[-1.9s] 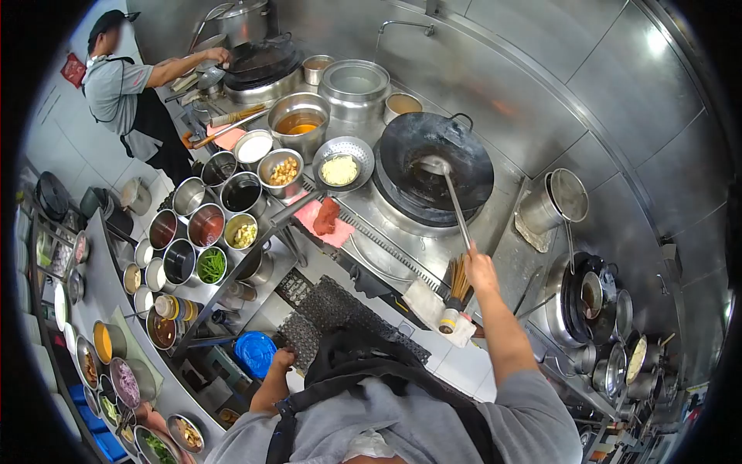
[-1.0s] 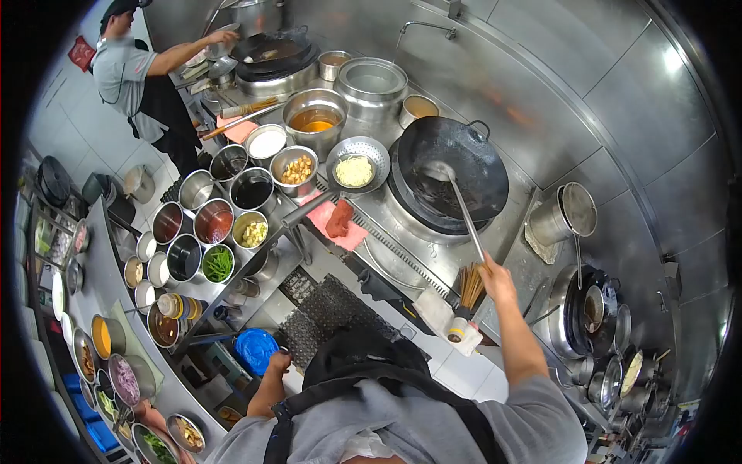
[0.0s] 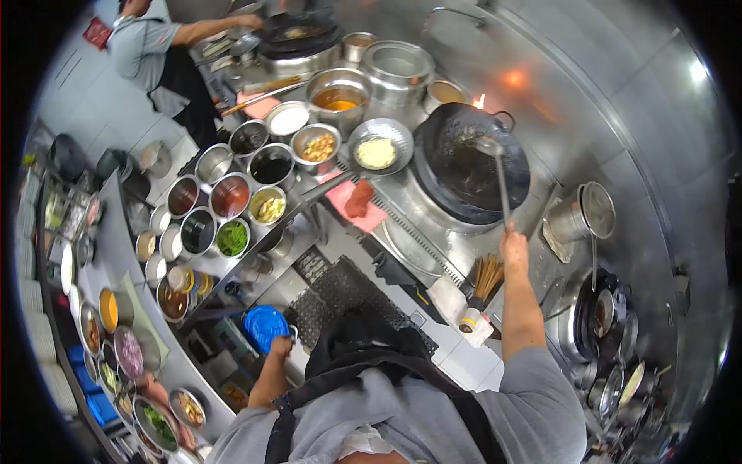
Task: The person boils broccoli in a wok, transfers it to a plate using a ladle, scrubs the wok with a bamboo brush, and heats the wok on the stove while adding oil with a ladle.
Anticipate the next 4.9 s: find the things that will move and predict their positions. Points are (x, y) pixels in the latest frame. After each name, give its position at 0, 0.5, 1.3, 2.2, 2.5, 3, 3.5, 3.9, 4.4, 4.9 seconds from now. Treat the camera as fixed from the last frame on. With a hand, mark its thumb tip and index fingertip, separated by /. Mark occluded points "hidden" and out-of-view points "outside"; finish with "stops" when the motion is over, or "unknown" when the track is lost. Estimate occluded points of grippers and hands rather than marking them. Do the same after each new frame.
long steel ladle with wooden grip: (502, 186) (502, 223) (505, 283) (488, 303) stops
dark red cloth: (359, 198) (359, 198) (361, 196) (376, 323) (439, 384) (440, 374) (549, 423) (517, 407) (526, 397) (515, 414)
left hand: (294, 340)/(295, 340) (300, 349)/(301, 346) (366, 206)/(356, 196) (378, 325)/(384, 320) (436, 391)/(440, 383) (435, 379)/(433, 373) (548, 429)/(550, 422) (515, 410)/(516, 406) (525, 402)/(525, 397) (513, 419)/(512, 413)
right hand: (504, 234)/(508, 223) (523, 289)/(527, 270) (484, 334)/(499, 323) (392, 449)/(390, 451) outside outside outside outside outside outside

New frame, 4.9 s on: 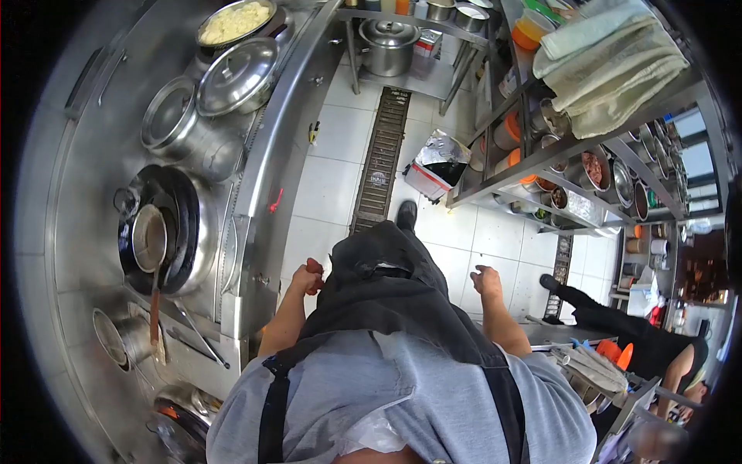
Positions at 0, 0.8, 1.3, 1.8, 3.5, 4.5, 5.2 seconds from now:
black wok with loop handles: (177, 436) (177, 436) (177, 436) (177, 436) (177, 436) (196, 453) (232, 438)
dark red cloth: (314, 273) (342, 350) (327, 231) (323, 281) (339, 461) outside outside
left hand: (320, 278)/(315, 273) (348, 355)/(344, 353) (332, 234)/(326, 231) (329, 287)/(327, 286) (337, 457)/(338, 457) outside outside
right hand: (474, 274)/(478, 267) (568, 159)/(572, 142) (590, 112)/(587, 101) (589, 105)/(587, 91) (463, 244)/(462, 239) (349, 401)/(348, 392) (417, 396)/(413, 389)

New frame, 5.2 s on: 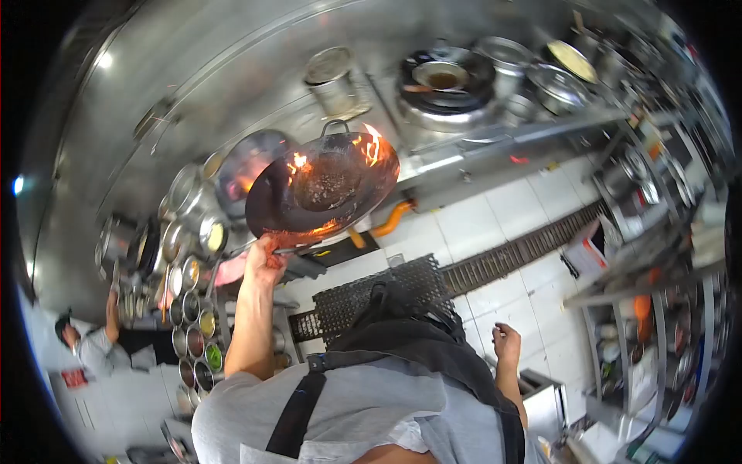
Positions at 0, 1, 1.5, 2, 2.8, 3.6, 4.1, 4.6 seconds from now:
black wok with loop handles: (323, 188) (591, 216) (607, 214) (625, 214) (522, 166) (195, 175) (188, 186) (182, 196)
long steel ladle with wooden grip: (355, 235) hidden hidden hidden hidden (297, 184) (172, 189) (155, 238)
dark red cloth: (272, 245) (552, 214) (582, 211) (553, 207) (445, 196) (211, 213) (220, 219) (224, 256)
left hand: (272, 236)/(280, 232) (554, 217)/(557, 217) (585, 213)/(586, 211) (622, 202)/(615, 198) (448, 199)/(451, 195) (213, 208)/(212, 207) (217, 217)/(222, 220) (228, 258)/(221, 258)
right hand: (496, 330)/(497, 325) (566, 378)/(567, 377) (582, 360)/(581, 360) (575, 361)/(574, 361) (534, 331)/(535, 328) (341, 222)/(343, 209) (212, 198)/(208, 190) (177, 216)/(175, 213)

